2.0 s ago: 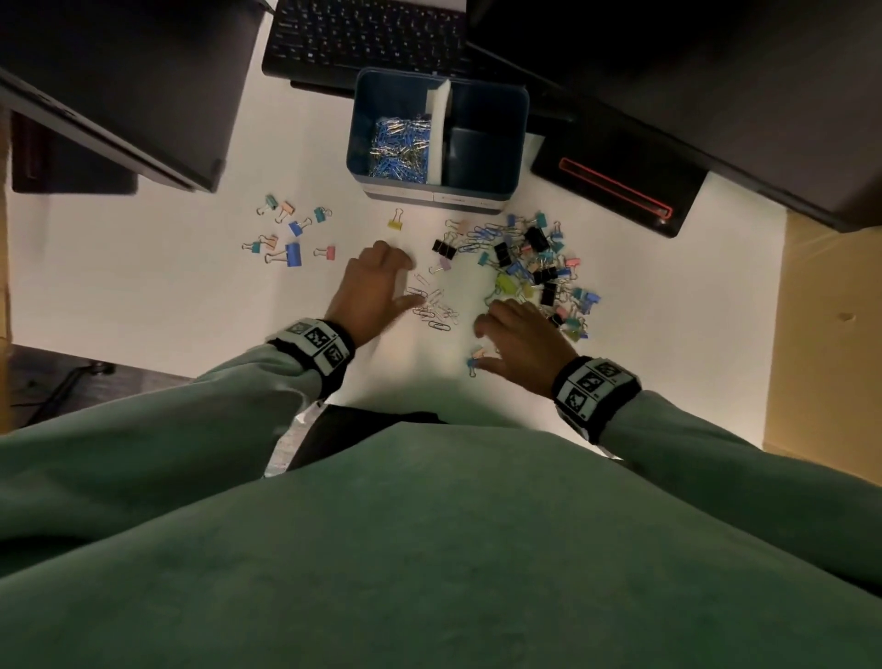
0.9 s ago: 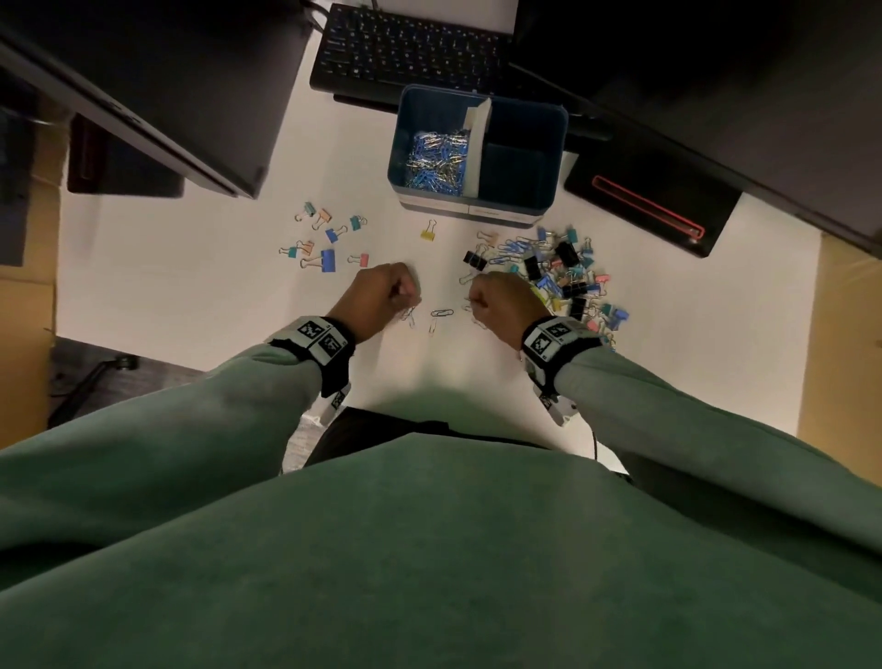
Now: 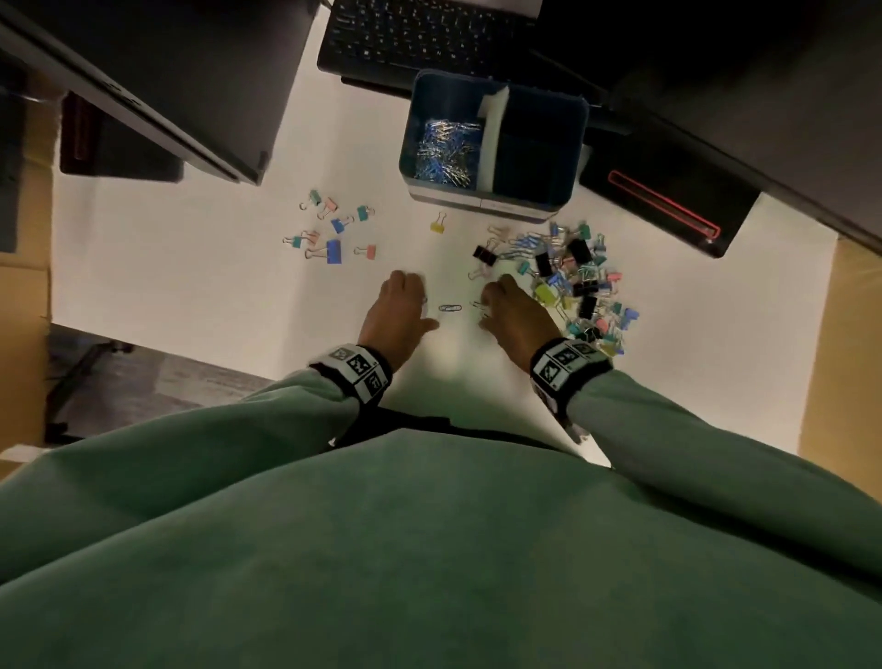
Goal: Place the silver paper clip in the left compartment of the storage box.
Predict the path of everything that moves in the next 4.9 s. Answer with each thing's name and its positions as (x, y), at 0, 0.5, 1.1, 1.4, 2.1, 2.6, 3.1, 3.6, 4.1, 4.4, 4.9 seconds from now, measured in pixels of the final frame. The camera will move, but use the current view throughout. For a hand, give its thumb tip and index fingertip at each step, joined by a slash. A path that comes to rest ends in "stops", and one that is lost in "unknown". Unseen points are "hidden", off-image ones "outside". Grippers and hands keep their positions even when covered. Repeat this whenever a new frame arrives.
black binder clip: (484, 255) (484, 255) (484, 255) (484, 255) (484, 255) (484, 255) (457, 255) hidden hidden hidden (445, 259)
left hand: (436, 329)/(419, 298) (427, 309)/(429, 309) (433, 304)/(435, 303) (426, 317)/(431, 312) (448, 265)/(443, 272) (446, 166)/(452, 164) (452, 273)/(460, 245) (444, 264)/(455, 250) (451, 275)/(475, 248) (481, 278)/(485, 256) (505, 264)/(531, 234)
right hand: (489, 324)/(491, 305) (493, 308)/(498, 307) (479, 299)/(481, 284) (485, 303)/(486, 282) (499, 198)/(488, 196) (520, 175)/(511, 168) (574, 278)/(571, 275) (523, 268)/(517, 259) (492, 147)/(490, 139) (499, 139)/(498, 132) (573, 324)/(562, 299)

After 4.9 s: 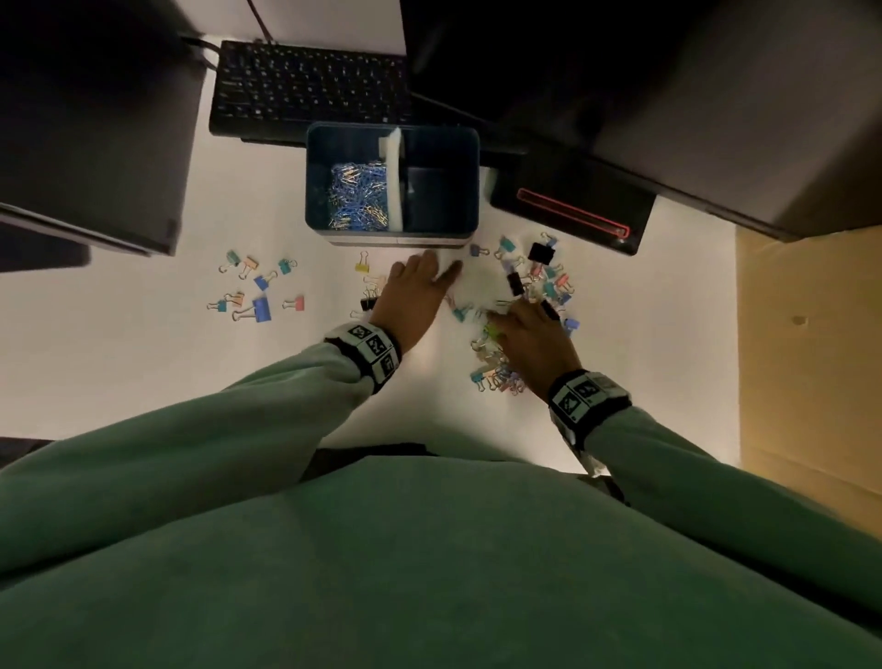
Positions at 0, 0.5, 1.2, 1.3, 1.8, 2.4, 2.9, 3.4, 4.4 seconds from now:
black binder clip: (368, 302) (368, 302) (368, 302) (368, 302) (368, 302) (317, 307) stops
lime green binder clip: (491, 328) (491, 328) (491, 328) (491, 328) (491, 328) (491, 328) (491, 328) (491, 328) (514, 354)
left hand: (434, 295)/(453, 262) (427, 306)/(425, 294) (339, 206)/(341, 210) (333, 194)/(336, 189) (351, 304)/(353, 308) (381, 311)/(368, 302) (366, 311)/(369, 303) (373, 282)/(380, 287) (456, 333)/(456, 314)
right hand: (510, 342)/(496, 318) (456, 316)/(469, 303) (445, 301)/(450, 289) (444, 306)/(450, 296) (376, 208)/(376, 208) (482, 329)/(490, 318) (493, 356)/(500, 327) (495, 352)/(500, 336) (507, 362)/(514, 332)

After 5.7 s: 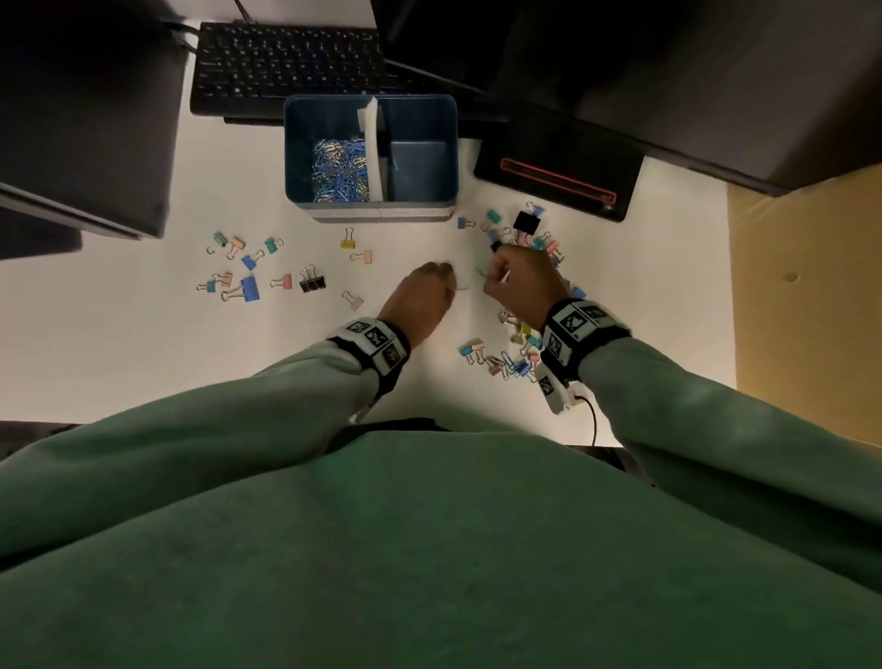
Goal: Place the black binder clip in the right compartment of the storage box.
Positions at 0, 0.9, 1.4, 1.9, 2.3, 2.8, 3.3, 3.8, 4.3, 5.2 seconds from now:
large black binder clip: (526, 222) (526, 222) (526, 222) (526, 222) (526, 222) (526, 222) (526, 222) (476, 239) (425, 250) (425, 250)
black binder clip: (496, 247) (496, 247) (496, 247) (496, 247) (496, 247) (496, 247) (492, 248) (488, 249) (445, 248) (445, 248)
large blue paper clip: hidden hidden hidden hidden hidden (471, 285) (465, 294) (459, 303) stops
small teal binder clip: hidden hidden (418, 283) (441, 262) stops
left hand: (447, 287)/(449, 286) (477, 270)/(493, 244) (432, 309)/(408, 294) (414, 296)/(394, 284) (448, 295)/(449, 288) (433, 300)/(473, 277) (486, 252)/(532, 226) (456, 239)/(461, 242) (410, 252)/(414, 243) (514, 232)/(527, 191)
right hand: (490, 285)/(493, 284) (532, 256)/(542, 243) (544, 284)/(551, 279) (534, 277)/(547, 263) (568, 280)/(568, 271) (586, 276)/(571, 271) (541, 237)/(556, 225) (508, 249)/(515, 231) (504, 240)/(514, 227) (585, 241)/(581, 215)

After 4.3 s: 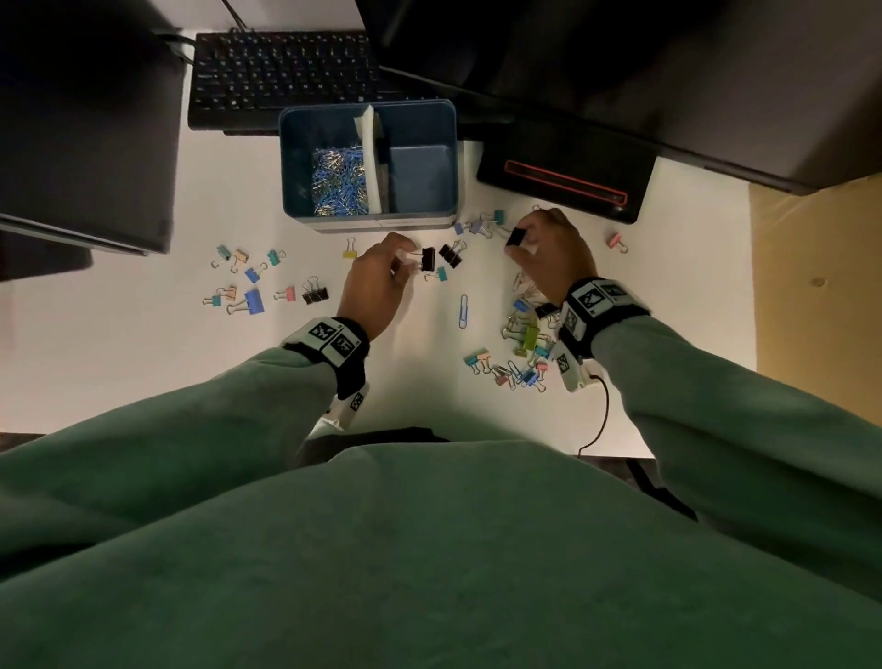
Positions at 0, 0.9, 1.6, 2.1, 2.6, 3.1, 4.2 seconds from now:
left hand: (410, 263)/(415, 253) (518, 239)/(531, 195) (504, 244)/(520, 210) (527, 290)/(516, 270) (488, 285)/(490, 280) (426, 238)/(424, 237) (407, 303)/(409, 295)
right hand: (507, 247)/(518, 232) (592, 246)/(588, 218) (572, 250)/(576, 236) (552, 270)/(547, 270) (547, 272)/(555, 268) (512, 285)/(505, 273) (361, 179)/(357, 182)

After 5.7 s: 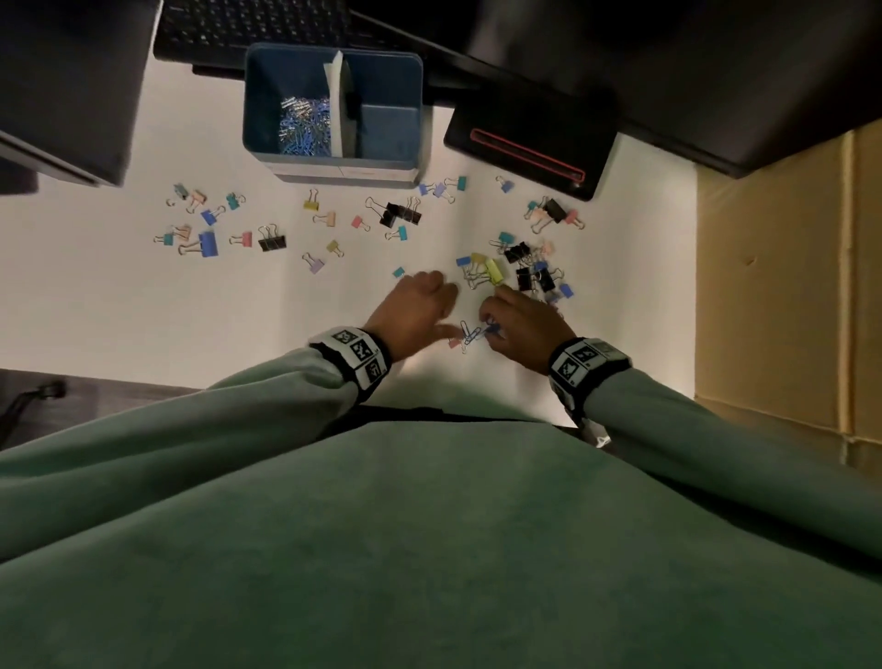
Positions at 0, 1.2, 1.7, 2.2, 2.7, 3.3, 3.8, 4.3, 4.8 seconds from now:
lime green binder clip: (493, 272) (493, 272) (488, 278) (484, 283) (480, 287) (446, 334) stops
left hand: (458, 335)/(437, 312) (443, 321)/(440, 323) (370, 229)/(366, 233) (307, 138)/(317, 135) (458, 273)/(458, 257) (462, 281)/(461, 261) (469, 283)/(466, 270) (514, 257)/(520, 225) (466, 229)/(478, 214)
right hand: (490, 336)/(490, 324) (493, 323)/(490, 315) (444, 239)/(440, 245) (371, 95)/(363, 87) (524, 303)/(533, 272) (518, 255)/(517, 258) (510, 271)/(515, 279) (540, 253)/(548, 219) (539, 258)/(552, 239)

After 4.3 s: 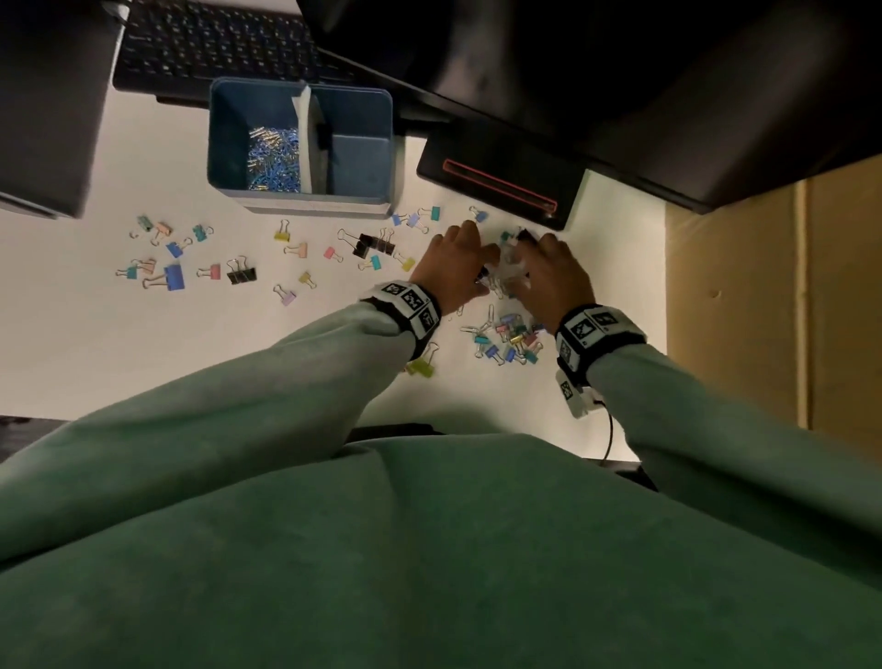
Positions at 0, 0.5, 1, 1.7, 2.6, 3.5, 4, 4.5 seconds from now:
bunch of silver paper clips: (496, 280) (496, 280) (460, 272) (469, 290) hidden hidden hidden hidden
left hand: (488, 289)/(493, 256) (439, 261)/(451, 246) (431, 262)/(434, 261) (452, 299)/(455, 277) (330, 215)/(333, 222) (427, 310)/(427, 298) (435, 276)/(441, 268) (428, 292)/(451, 282)
right hand: (513, 284)/(520, 250) (512, 288)/(525, 269) (476, 288)/(471, 272) (487, 306)/(483, 272) (349, 185)/(348, 185) (483, 315)/(478, 306) (479, 320)/(479, 319) (498, 297)/(491, 289)

